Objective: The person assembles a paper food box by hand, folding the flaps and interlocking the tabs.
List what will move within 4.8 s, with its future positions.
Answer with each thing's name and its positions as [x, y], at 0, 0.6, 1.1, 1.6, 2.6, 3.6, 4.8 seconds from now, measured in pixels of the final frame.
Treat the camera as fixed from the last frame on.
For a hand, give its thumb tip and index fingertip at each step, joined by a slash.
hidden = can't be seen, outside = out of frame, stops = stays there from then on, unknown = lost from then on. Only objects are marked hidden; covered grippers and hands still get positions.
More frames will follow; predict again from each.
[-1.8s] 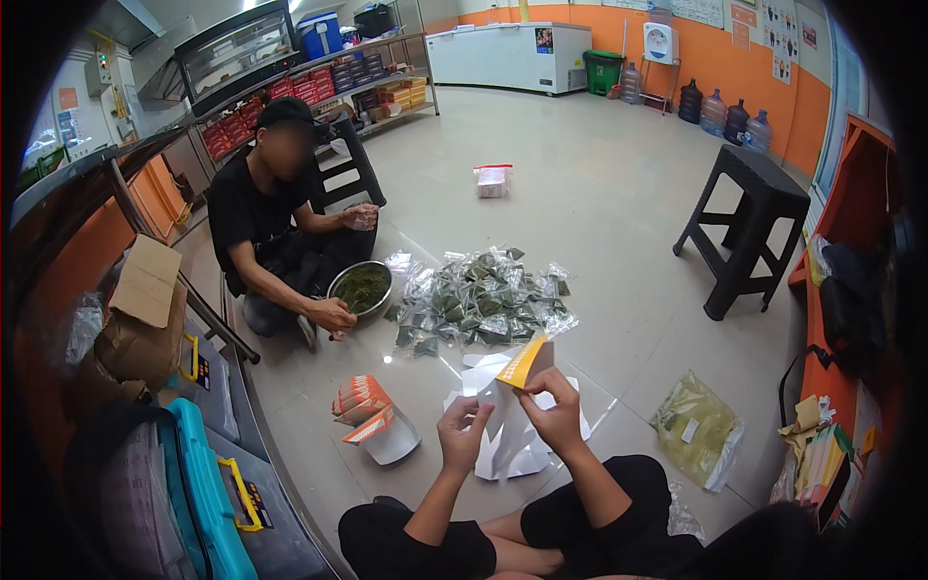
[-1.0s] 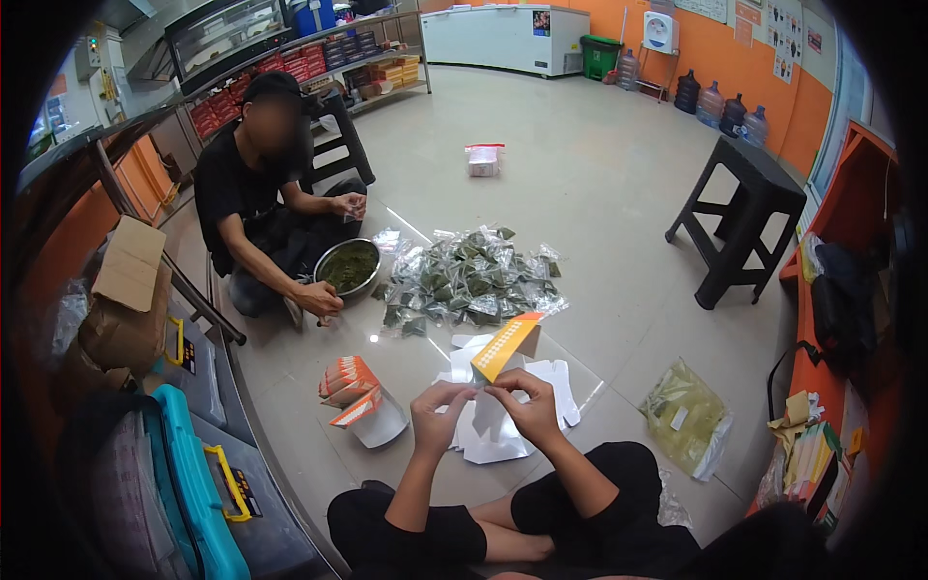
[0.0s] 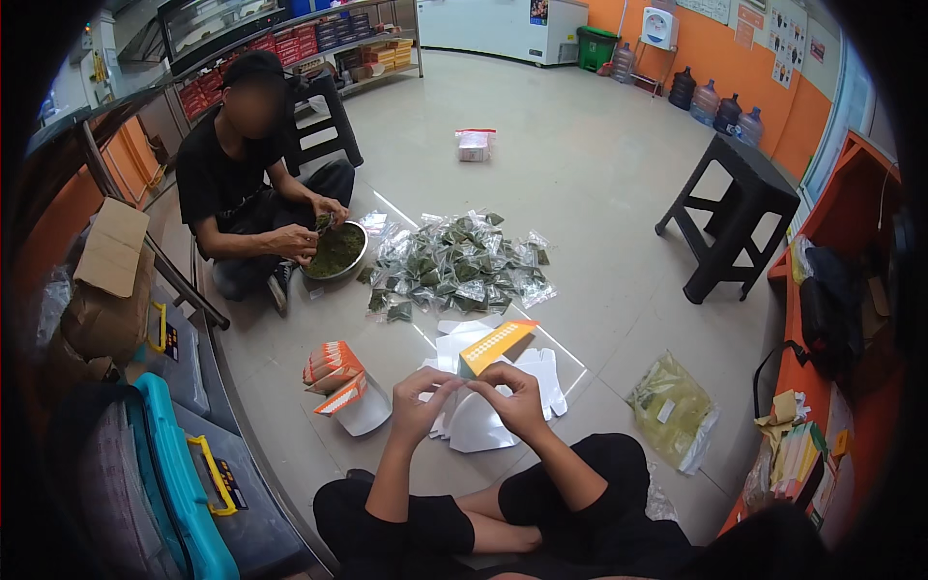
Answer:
printed paper food box: [490, 368] [499, 367] [500, 374] [494, 367] [506, 342] [459, 333] [463, 348]
left hand: [455, 384]/[458, 381] [458, 383]/[459, 379] [460, 388]/[461, 385] [467, 392]/[464, 389] [450, 374]/[447, 375] [432, 379]/[439, 363] [460, 391]/[455, 389]
right hand: [474, 385]/[478, 383] [478, 386]/[478, 380] [477, 394]/[480, 385] [485, 387]/[482, 378] [478, 408]/[466, 405] [467, 391]/[474, 388] [463, 389]/[464, 397]

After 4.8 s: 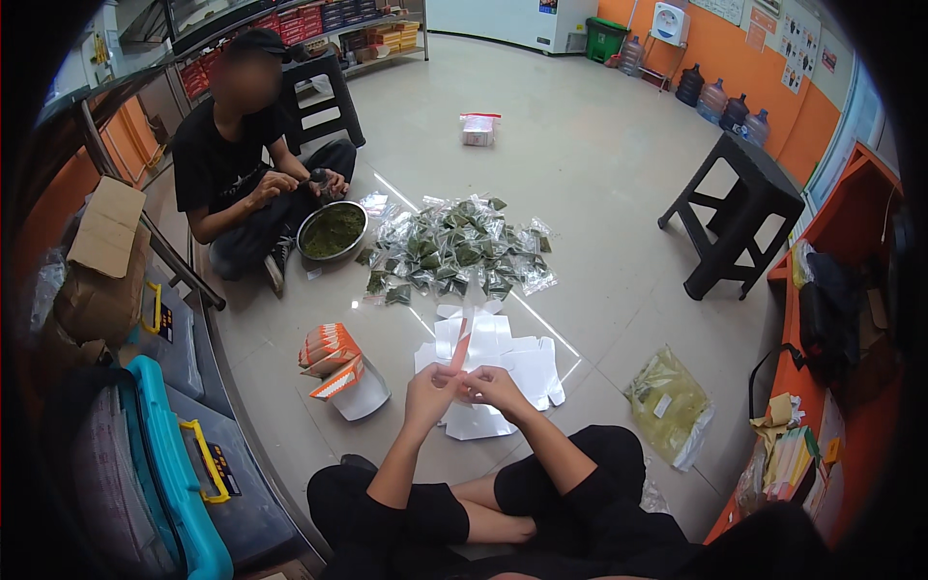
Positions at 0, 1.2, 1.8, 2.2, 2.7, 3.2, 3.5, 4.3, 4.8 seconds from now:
printed paper food box: [464, 333] [487, 301] [495, 290] [470, 305] [463, 327] [453, 324] [447, 324] [441, 308] [467, 306]
left hand: [459, 377]/[455, 375] [460, 360]/[459, 354] [464, 363]/[464, 357] [468, 368]/[466, 361] [457, 367]/[458, 363] [459, 369]/[461, 363] [461, 370]/[463, 364] [456, 366]/[458, 363] [461, 370]/[451, 373]
right hand: [463, 376]/[463, 383] [477, 357]/[475, 363] [479, 358]/[481, 360] [481, 357]/[485, 360] [479, 367]/[481, 359] [480, 368]/[479, 359] [478, 369]/[478, 360] [472, 379]/[467, 367] [521, 333]/[546, 305]

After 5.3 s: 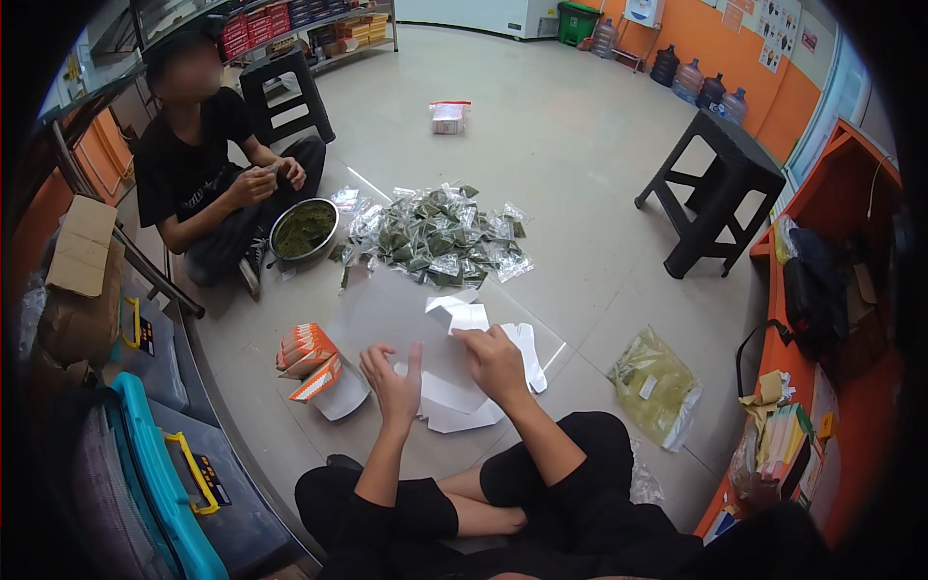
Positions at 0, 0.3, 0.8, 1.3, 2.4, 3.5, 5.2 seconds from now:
printed paper food box: [418, 341] [414, 368] [417, 359] [403, 363] [394, 368] [395, 370] [483, 359]
left hand: [417, 344]/[392, 351] [394, 338]/[417, 359] [431, 353]/[427, 347] [438, 361]/[434, 350] [435, 368]/[432, 356] [430, 363]/[422, 345] [427, 360]/[421, 342]
right hand: [472, 348]/[458, 333] [450, 373]/[433, 363] [468, 347]/[467, 340] [454, 348]/[460, 346] [452, 359]/[461, 359] [452, 363]/[458, 362] [454, 343]/[451, 364]

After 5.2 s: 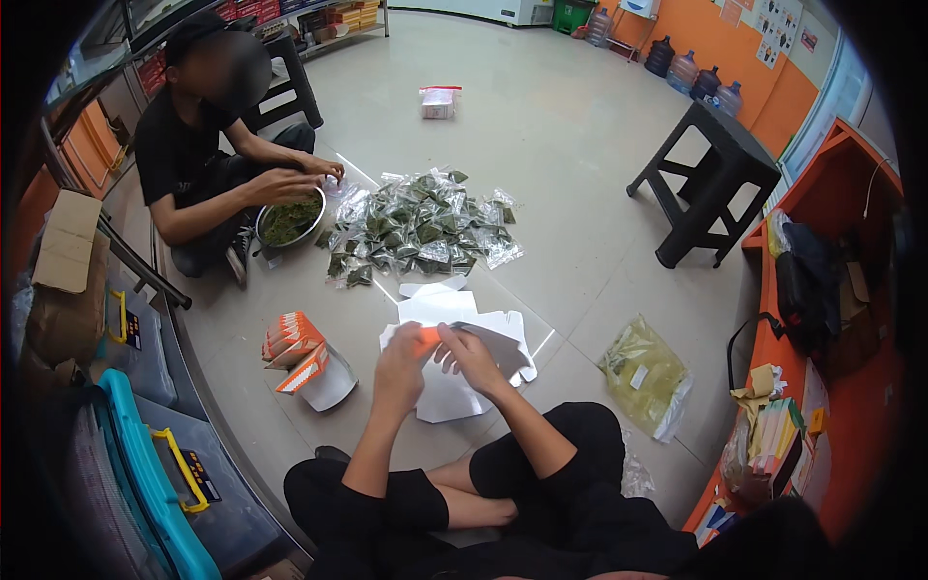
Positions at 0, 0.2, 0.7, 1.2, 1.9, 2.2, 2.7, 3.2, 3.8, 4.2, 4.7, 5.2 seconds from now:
printed paper food box: [471, 348] [478, 343] [478, 337] [481, 351] [481, 339] [481, 343] [493, 348] [503, 398] [517, 400] [519, 421] [517, 409] [443, 337]
left hand: [414, 349]/[407, 331] [438, 357]/[438, 339] [423, 345]/[417, 340] [416, 343]/[416, 338] [416, 359]/[418, 349] [414, 359]/[417, 350] [420, 370]/[418, 362] [404, 411]/[404, 402] [416, 423]/[410, 410] [401, 425]/[399, 415] [418, 428]/[409, 417] [420, 369]/[431, 353]
right hand: [441, 332]/[438, 353] [452, 334]/[445, 337] [447, 335]/[444, 329] [440, 348]/[436, 332] [460, 346]/[457, 330] [461, 349]/[458, 332] [471, 355]/[469, 336] [479, 373]/[476, 352] [483, 383]/[482, 360] [482, 390]/[481, 365] [472, 398]/[470, 371] [435, 380]/[434, 356]

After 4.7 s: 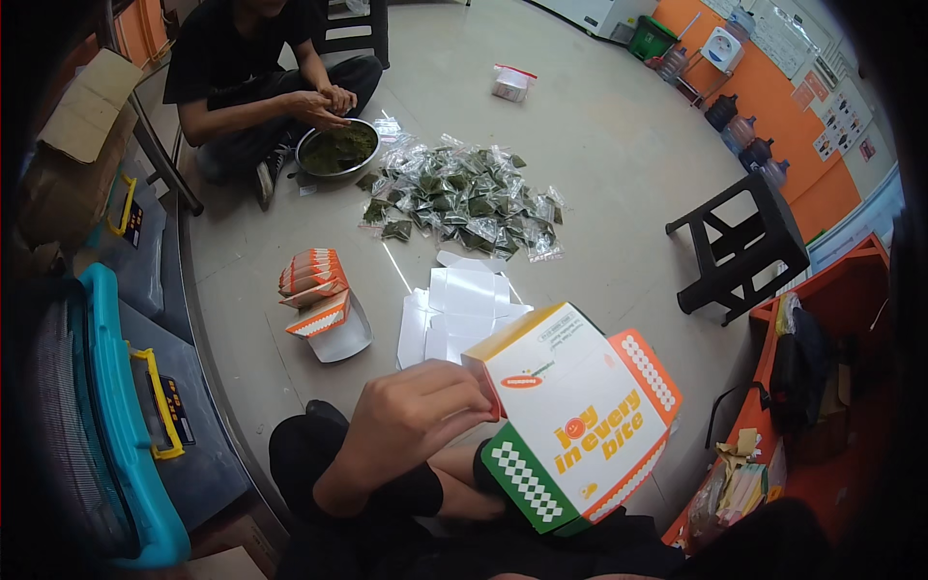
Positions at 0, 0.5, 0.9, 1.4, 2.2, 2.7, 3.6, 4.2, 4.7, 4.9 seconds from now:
printed paper food box: [573, 413] [498, 321] [500, 332] [467, 366] [459, 344] [460, 338] [470, 341] [469, 348] stops
left hand: [480, 415]/[477, 403] [465, 347]/[476, 333] [454, 338]/[446, 340] [453, 317]/[435, 293] [465, 323]/[471, 309] [466, 329]/[467, 320] [474, 332]/[467, 319] [475, 334]/[468, 323] [471, 331]/[476, 318] [467, 331]/[474, 324]
right hand: [517, 391]/[519, 362] [481, 363]/[486, 338] [532, 321]/[546, 304] [485, 344]/[484, 328] [492, 336]/[494, 333] [487, 338]/[490, 336] stops

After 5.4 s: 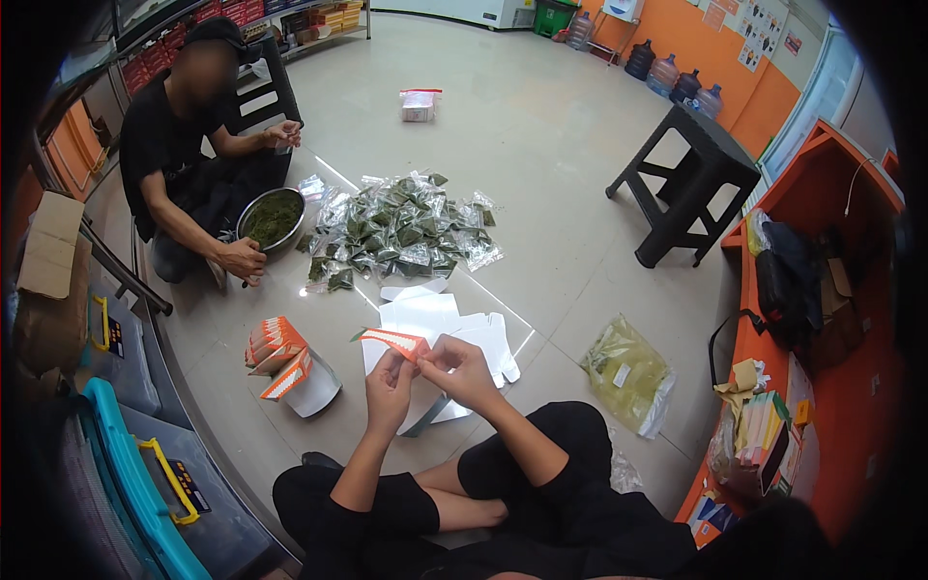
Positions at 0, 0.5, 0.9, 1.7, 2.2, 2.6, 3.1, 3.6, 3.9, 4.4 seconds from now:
printed paper food box: [412, 374] [403, 369] [402, 370] [405, 376] [397, 381] [415, 364] [387, 380] [428, 374] [438, 373] [439, 435]
left hand: [411, 359]/[416, 347] [405, 358]/[408, 344] [411, 361]/[413, 349] [403, 357]/[407, 340] [413, 363]/[416, 348] [368, 345]/[343, 323] [367, 346]/[371, 331] [409, 366]/[412, 345] [410, 368]/[407, 360] [394, 439]/[385, 440]
right hand: [421, 363]/[428, 365] [424, 361]/[428, 356] [427, 365]/[432, 361] [414, 364]/[424, 358] [419, 364]/[432, 354] [462, 325]/[472, 333] [422, 343]/[447, 351] [423, 335]/[417, 338] [421, 342]/[423, 331] [424, 426]/[433, 421]

